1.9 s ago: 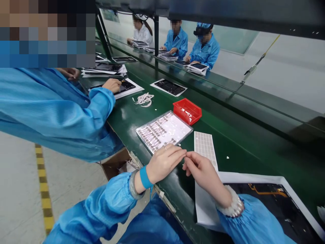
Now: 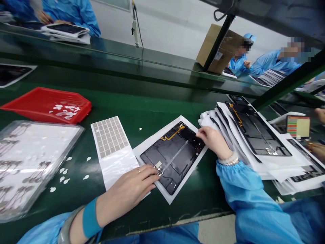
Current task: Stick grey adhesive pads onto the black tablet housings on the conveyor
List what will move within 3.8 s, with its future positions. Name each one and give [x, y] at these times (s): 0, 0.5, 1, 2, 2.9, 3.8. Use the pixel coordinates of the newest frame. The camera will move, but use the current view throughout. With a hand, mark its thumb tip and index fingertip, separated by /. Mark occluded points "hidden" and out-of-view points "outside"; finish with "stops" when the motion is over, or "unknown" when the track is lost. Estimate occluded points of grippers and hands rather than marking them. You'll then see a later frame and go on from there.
black tablet housing on white liner: [173, 157] [174, 130] [163, 96] [97, 99] stops
white sheet of grey adhesive pads: [115, 155] [115, 155] [118, 170] [99, 210] [162, 143] [144, 165]
left hand: [155, 182]/[161, 179] [154, 205]/[160, 198] [131, 206]/[124, 171] outside [133, 149]/[130, 134] [122, 145]/[119, 132]
right hand: [196, 136]/[198, 138] [194, 107]/[196, 107] [171, 96]/[173, 94] [106, 140]/[98, 142] [163, 137]/[167, 137] [151, 152]/[152, 147]

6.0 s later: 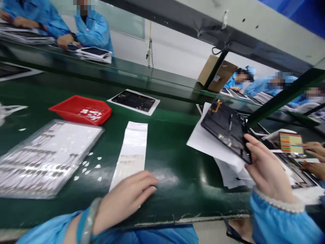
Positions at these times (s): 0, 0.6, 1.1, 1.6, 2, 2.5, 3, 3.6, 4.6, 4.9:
black tablet housing on white liner: [227, 129] [185, 156] stops
white sheet of grey adhesive pads: [132, 157] [128, 167] [133, 162] [128, 166] [131, 160] stops
left hand: [152, 188]/[159, 185] [137, 160]/[139, 151] [141, 154]/[139, 155] [141, 160]/[140, 151] [158, 170]/[163, 169] [158, 170]/[163, 169] [160, 173]/[164, 167] [166, 173]/[166, 166] stops
right hand: [243, 143]/[242, 135] [192, 175]/[192, 170] [146, 153]/[145, 153] [154, 149]/[155, 153] [169, 160]/[170, 165] [169, 161]/[170, 166] [169, 160]/[170, 166] [178, 151]/[176, 151] [174, 153]/[175, 156] [174, 153]/[175, 156]

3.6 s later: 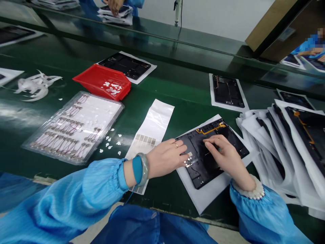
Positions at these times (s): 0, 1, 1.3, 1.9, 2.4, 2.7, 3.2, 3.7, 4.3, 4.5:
small wired component: hidden hidden hidden hidden hidden hidden hidden [93, 132] [86, 160] [79, 163]
left hand: [186, 164]/[187, 157] [187, 164]/[188, 156] [187, 163]/[186, 155] [186, 165]/[188, 154] [187, 164]/[189, 156] [187, 166]/[190, 155] [151, 157]/[155, 154] [89, 132]/[91, 137] [75, 164]/[85, 157] [70, 166]/[76, 161]
right hand: [205, 143]/[202, 142] [199, 143]/[198, 146] [199, 143]/[198, 146] [199, 144]/[199, 146] [198, 144]/[198, 147] [198, 143]/[199, 146] [200, 147]/[201, 145] unknown

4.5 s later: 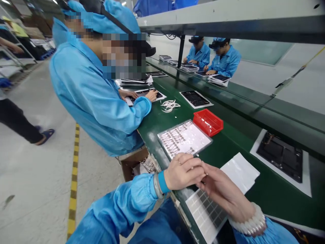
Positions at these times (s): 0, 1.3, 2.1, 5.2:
black tablet housing on white liner: [300, 234] [300, 234] outside [301, 156]
small wired component: [205, 174] [233, 189] hidden hidden
left hand: [204, 173]/[202, 171] [228, 185]/[228, 181] outside [230, 188]/[228, 186]
right hand: [202, 161]/[199, 166] [233, 187]/[232, 196] outside outside

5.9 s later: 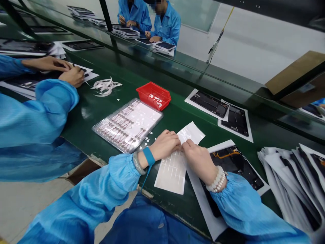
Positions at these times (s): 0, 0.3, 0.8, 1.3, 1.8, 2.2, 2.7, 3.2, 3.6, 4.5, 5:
left hand: [181, 147]/[176, 147] [190, 160]/[191, 155] [197, 177]/[201, 178] [199, 185]/[205, 177] [201, 185]/[205, 179] [203, 183]/[205, 177] [204, 184]/[205, 175] [203, 184]/[205, 178] [202, 185]/[203, 176] [186, 166]/[185, 163] [141, 128]/[142, 129]
right hand: [186, 147]/[185, 150] [215, 165]/[215, 170] [209, 173]/[209, 179] [209, 173]/[208, 179] [223, 167]/[220, 162] [222, 167]/[218, 166] [222, 168]/[218, 169] [221, 167]/[217, 170] [221, 168]/[218, 170] [221, 172]/[218, 171] [217, 170]/[216, 169]

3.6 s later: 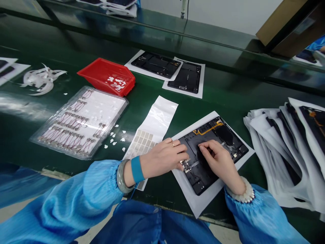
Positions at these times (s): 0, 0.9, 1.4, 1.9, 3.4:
small wired component: hidden hidden [98, 122] [79, 121] [127, 147]
left hand: [183, 169]/[183, 159] [156, 156]/[157, 153] [96, 125]/[100, 125] [80, 124]/[87, 130] [117, 148]/[125, 144]
right hand: [201, 146]/[199, 149] [202, 150]/[201, 149] [199, 149]/[199, 148] [134, 150]/[141, 153] [123, 149]/[132, 154]

